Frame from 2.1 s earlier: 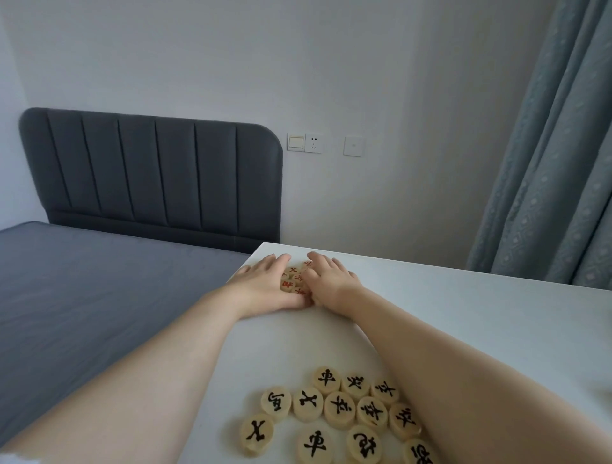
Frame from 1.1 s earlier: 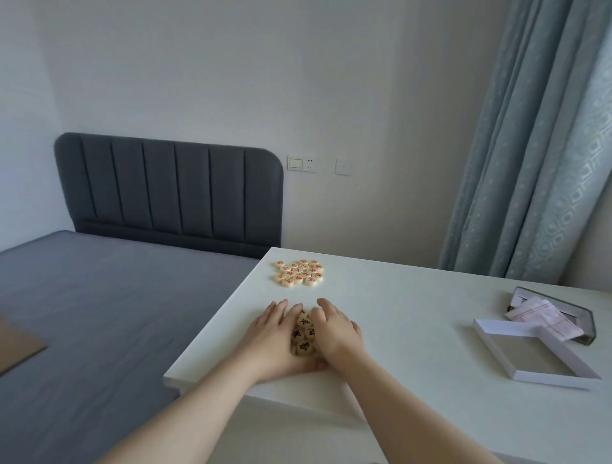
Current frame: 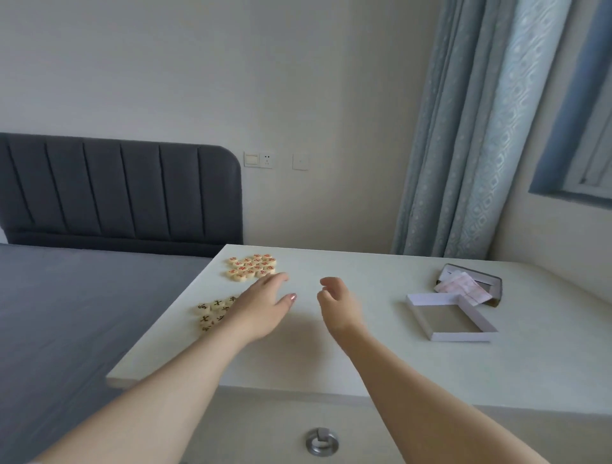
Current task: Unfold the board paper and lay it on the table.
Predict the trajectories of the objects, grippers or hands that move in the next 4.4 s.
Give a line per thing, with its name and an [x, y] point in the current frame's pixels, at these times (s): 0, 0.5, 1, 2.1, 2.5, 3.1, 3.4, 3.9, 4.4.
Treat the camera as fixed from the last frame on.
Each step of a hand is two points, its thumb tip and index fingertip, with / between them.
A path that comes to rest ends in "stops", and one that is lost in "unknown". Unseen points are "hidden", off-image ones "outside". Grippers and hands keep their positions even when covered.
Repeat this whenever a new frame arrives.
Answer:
white paper chessboard with red grid: [464, 287] [464, 287] [464, 287] [498, 273] [428, 269] [310, 282] [321, 272] [330, 268] [335, 271]
shallow white box tray: [449, 318] [448, 315] [520, 329] [529, 310] stops
left hand: [294, 288]/[290, 269] [428, 344]/[429, 317] [478, 340]/[484, 316] [512, 295]/[501, 271] [419, 271]/[427, 263] [317, 283]/[313, 279] [317, 269]/[324, 266] [308, 260]/[312, 258] [327, 261]/[325, 262]
right hand: [325, 291]/[319, 278] [457, 348]/[447, 328] [533, 348]/[528, 348] [551, 324]/[540, 322] [532, 316]/[531, 304] [313, 293]/[311, 280] [323, 265]/[314, 285] [353, 269]/[347, 268] [328, 263]/[322, 268]

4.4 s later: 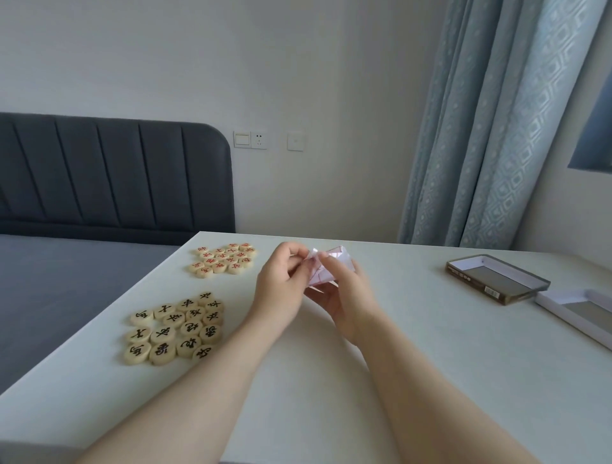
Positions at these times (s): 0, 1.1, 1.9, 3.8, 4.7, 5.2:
white paper chessboard with red grid: [329, 265] [344, 243] [312, 227] [336, 290] [349, 285] [349, 295]
left hand: [315, 253]/[313, 253] [328, 279]/[330, 268] [266, 240]/[274, 234] [280, 211]/[290, 210] [262, 277]/[252, 215] [319, 287]/[321, 302]
right hand: [317, 255]/[309, 261] [327, 259]/[320, 259] [346, 261]/[360, 268] [300, 296]/[289, 290] [337, 283]/[334, 293] [351, 278]/[355, 294]

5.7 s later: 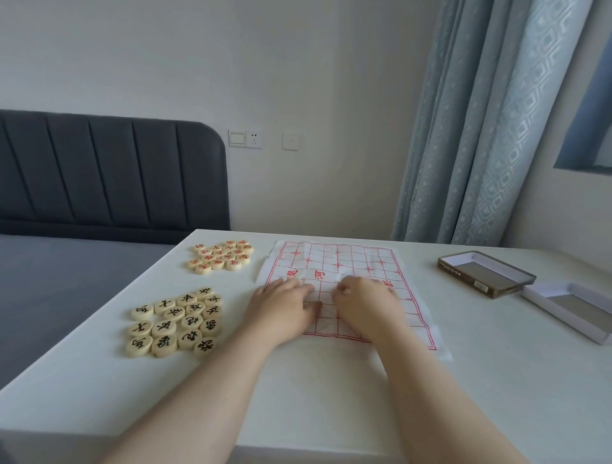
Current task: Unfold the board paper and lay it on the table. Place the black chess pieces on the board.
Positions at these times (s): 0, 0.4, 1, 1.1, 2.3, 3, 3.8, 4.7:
left hand: [315, 293]/[316, 287] [312, 304]/[304, 281] [317, 302]/[316, 280] [315, 275]/[317, 256] [330, 248]/[321, 237] [314, 242]/[304, 227] [313, 294]/[313, 266] [113, 327]/[142, 307]
right hand: [340, 286]/[341, 296] [355, 302]/[370, 288] [357, 304]/[374, 286] [356, 285]/[370, 269] [349, 247]/[355, 235] [356, 250]/[367, 243] [331, 303]/[337, 285] [213, 317]/[204, 301]

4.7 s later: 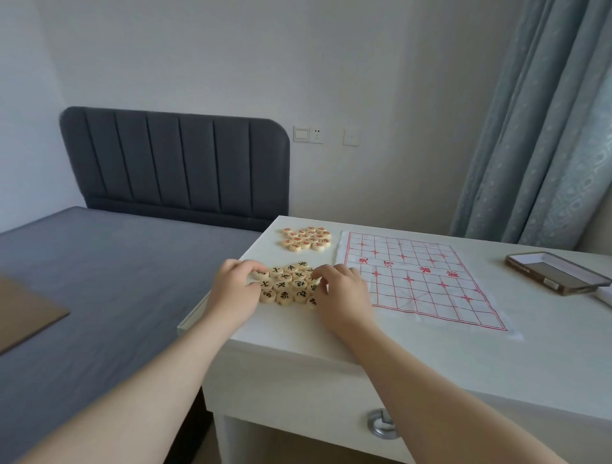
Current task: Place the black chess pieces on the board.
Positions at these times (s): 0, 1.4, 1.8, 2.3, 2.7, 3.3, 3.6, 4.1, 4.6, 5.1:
round black chariot chess piece: [282, 285] [282, 285] [282, 285] [283, 286] [284, 287] [230, 281] [230, 284] [233, 288] [240, 289] [347, 288]
round black horse chess piece: [268, 295] [268, 295] [268, 295] hidden hidden hidden hidden [267, 300] [278, 284] [382, 281]
left hand: [250, 281]/[270, 269] [237, 279]/[251, 267] [245, 276]/[258, 266] [273, 280]/[295, 266] [290, 282]/[297, 272] [237, 279]/[239, 271] [235, 279]/[237, 266] [235, 283]/[239, 270] [246, 283]/[248, 270] [357, 286]/[356, 274]
right hand: [321, 281]/[311, 270] [330, 282]/[315, 280] [324, 265]/[308, 259] [325, 268]/[314, 258] [322, 269]/[311, 262] [285, 295]/[280, 295] [254, 298]/[246, 302] [253, 294]/[249, 286] [273, 277]/[273, 270] [376, 278]/[377, 277]

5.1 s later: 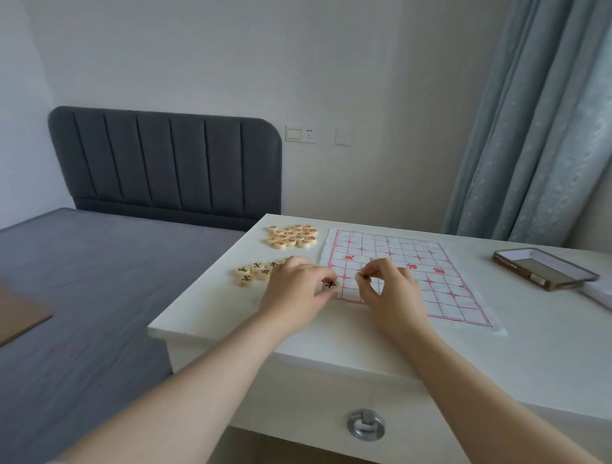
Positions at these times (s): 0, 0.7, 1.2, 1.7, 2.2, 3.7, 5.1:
round black horse chess piece: [365, 277] [347, 297] [343, 296] [343, 295] hidden [335, 293] [335, 293]
left hand: [338, 282]/[338, 270] [324, 283]/[329, 276] [318, 281]/[327, 273] [322, 285]/[329, 277] [250, 265]/[270, 256] [233, 264]/[249, 251] [235, 262]/[254, 257]
right hand: [358, 274]/[359, 272] [344, 288]/[343, 281] [345, 287]/[342, 277] [344, 287]/[342, 277] [318, 270]/[311, 257] [338, 246]/[323, 236] [297, 246]/[287, 248]

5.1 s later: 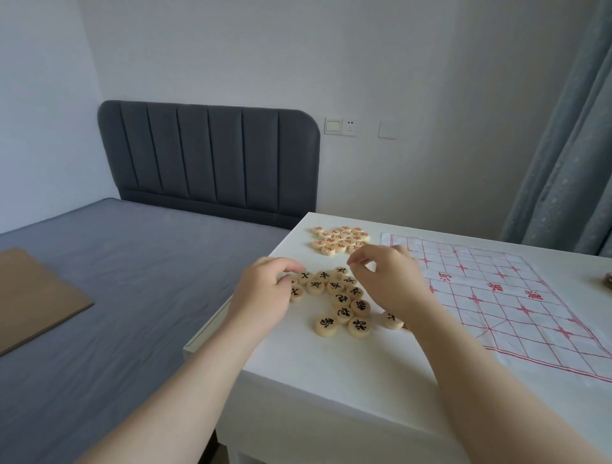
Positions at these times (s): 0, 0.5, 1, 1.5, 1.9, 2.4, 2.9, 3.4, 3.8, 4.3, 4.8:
round black advisor chess piece: [295, 293] [295, 293] [295, 293] [295, 293] [295, 293] [295, 293] [295, 293] [295, 293] [295, 293] [302, 294] [357, 299]
round black elephant chess piece: [326, 325] [326, 325] [326, 325] [326, 325] [326, 325] [326, 325] [326, 325] [320, 323] [319, 315] [323, 310] [461, 306]
left hand: [282, 271]/[305, 268] [262, 271]/[290, 264] [266, 279]/[292, 267] [271, 279]/[298, 273] [276, 279]/[302, 277] [280, 276]/[304, 276] [279, 276]/[304, 275] [277, 275]/[302, 273] [278, 279]/[301, 277] [310, 288]/[306, 274] [361, 304]/[366, 286]
right hand: [357, 256]/[343, 257] [353, 266]/[340, 266] [355, 265]/[342, 263] [364, 265]/[349, 265] [363, 285]/[350, 285] [358, 334]/[344, 297] [366, 297]/[354, 289] [304, 330]/[292, 312] [311, 315]/[293, 286] [313, 310]/[306, 286] [448, 303]/[466, 304]

